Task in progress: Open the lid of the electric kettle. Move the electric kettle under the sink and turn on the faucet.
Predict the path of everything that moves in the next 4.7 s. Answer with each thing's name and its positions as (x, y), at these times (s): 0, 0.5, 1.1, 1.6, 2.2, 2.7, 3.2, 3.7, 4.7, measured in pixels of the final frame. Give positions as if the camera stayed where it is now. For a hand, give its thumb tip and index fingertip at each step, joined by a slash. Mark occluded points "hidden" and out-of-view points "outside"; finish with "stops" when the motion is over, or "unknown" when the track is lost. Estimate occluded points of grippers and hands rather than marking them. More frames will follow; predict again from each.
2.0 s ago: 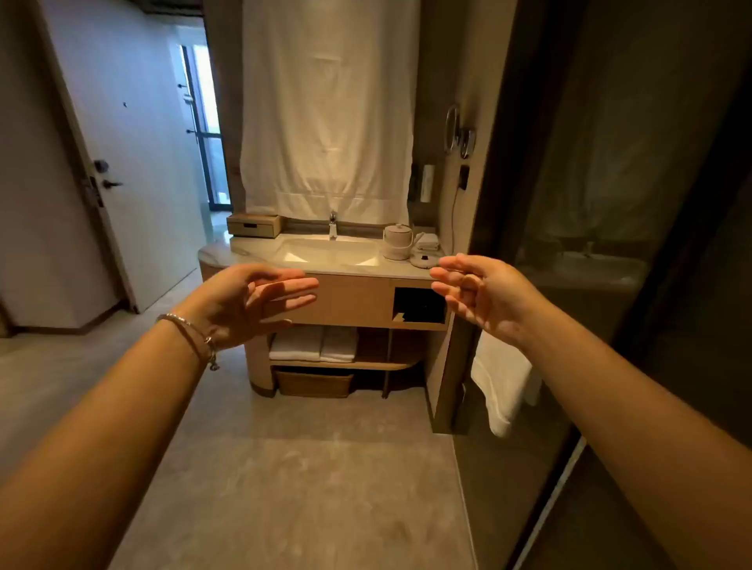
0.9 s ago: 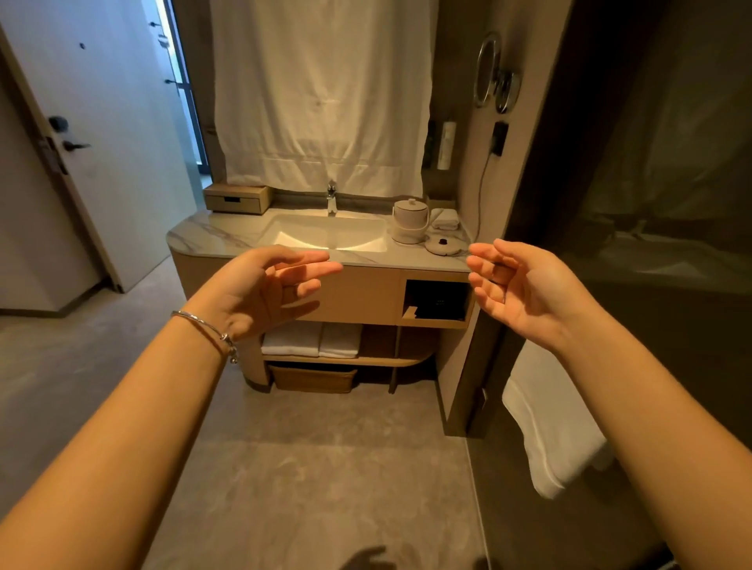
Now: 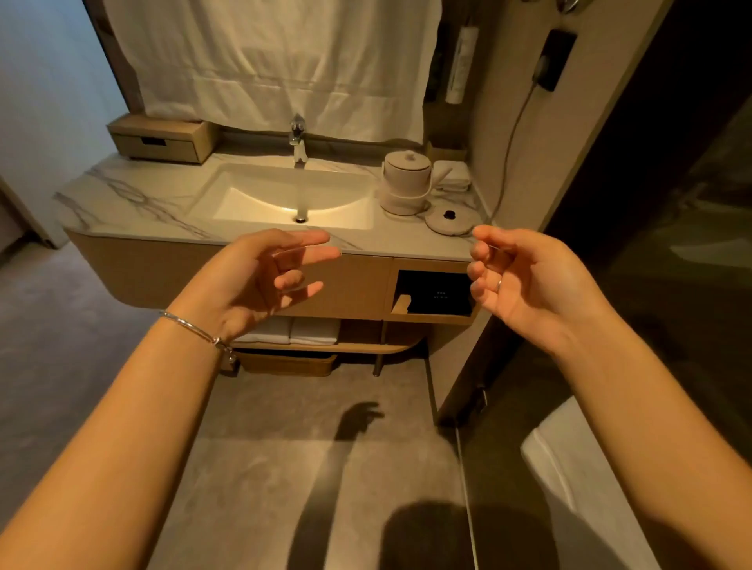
round beige kettle lid: (409, 160) (409, 160) (409, 160) (409, 160) (404, 158) (406, 149) (424, 145) (423, 176) hidden
left hand: (308, 236)/(331, 240) (315, 171)/(334, 172) (363, 132)/(377, 131) (364, 132)/(374, 134) (381, 178)/(382, 179) stops
right hand: (482, 232)/(469, 230) (437, 173)/(422, 171) (438, 133)/(430, 130) (433, 125)/(425, 123) (404, 149)/(407, 144) (405, 139)/(407, 138) (422, 143)/(425, 136) (424, 178)/(422, 173) (418, 167)/(413, 166)

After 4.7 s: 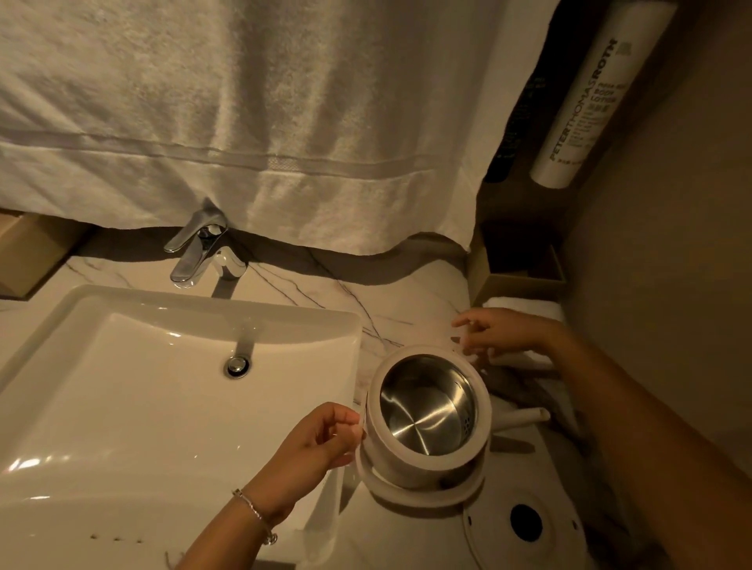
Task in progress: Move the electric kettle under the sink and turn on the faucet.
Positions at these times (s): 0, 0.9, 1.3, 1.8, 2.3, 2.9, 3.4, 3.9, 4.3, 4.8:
beige electric kettle: (425, 425) (424, 425) (399, 451) (295, 559) (82, 569) (135, 432) (177, 371) (170, 383) (137, 386) (160, 348)
left hand: (357, 426)/(363, 425) (366, 412)/(370, 385) (331, 436)/(342, 410) outside/(187, 544) outside (1, 437)/(30, 407) (62, 462)/(50, 396) (72, 372)/(77, 369) (118, 334)/(111, 327) (155, 301)/(138, 297)
right hand: (458, 342)/(447, 323) (499, 403)/(486, 401) (485, 436)/(466, 438) (391, 535)/(383, 520) (169, 555)/(172, 547) (216, 400)/(196, 424) (243, 355)/(235, 367) (244, 358)/(238, 375) (211, 329)/(211, 317) (160, 261)/(181, 238)

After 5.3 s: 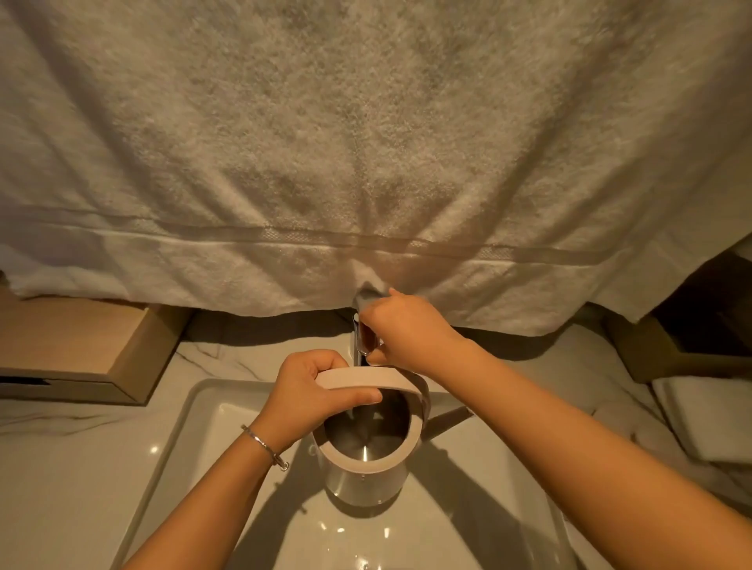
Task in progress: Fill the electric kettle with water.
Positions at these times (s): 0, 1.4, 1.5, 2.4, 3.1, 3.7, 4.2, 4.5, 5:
left hand: (377, 393)/(358, 389) (360, 352)/(327, 383) (360, 351)/(328, 383) (371, 353)/(345, 385) (371, 352)/(345, 384) (368, 354)/(340, 387) stops
right hand: (368, 352)/(369, 336) (364, 355)/(388, 388) (363, 356)/(389, 385) (372, 360)/(402, 391) (372, 359)/(399, 394) (373, 364)/(398, 399) stops

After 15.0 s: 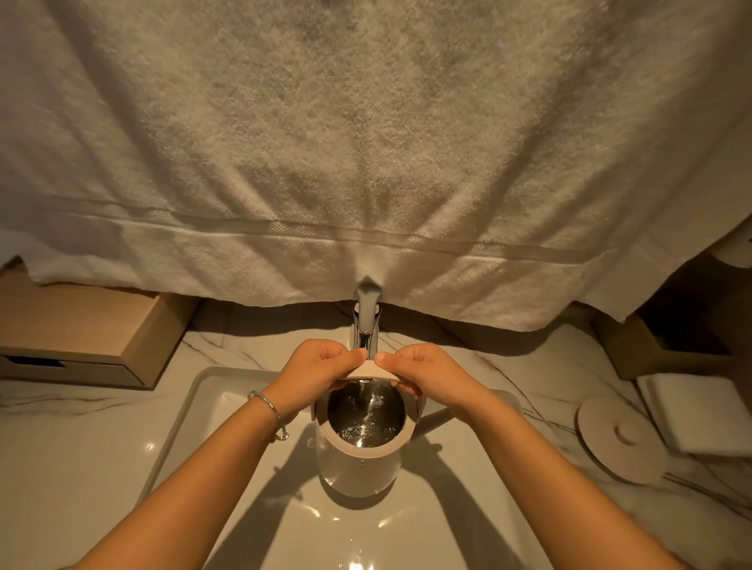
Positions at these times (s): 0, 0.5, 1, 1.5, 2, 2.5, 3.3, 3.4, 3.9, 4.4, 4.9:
right hand: (372, 352)/(399, 378) (373, 352)/(399, 378) (371, 352)/(398, 379) (369, 354)/(395, 380) (371, 353)/(396, 379) (370, 348)/(393, 378) (366, 352)/(377, 377) (366, 354)/(376, 377) (365, 350)/(389, 374) stops

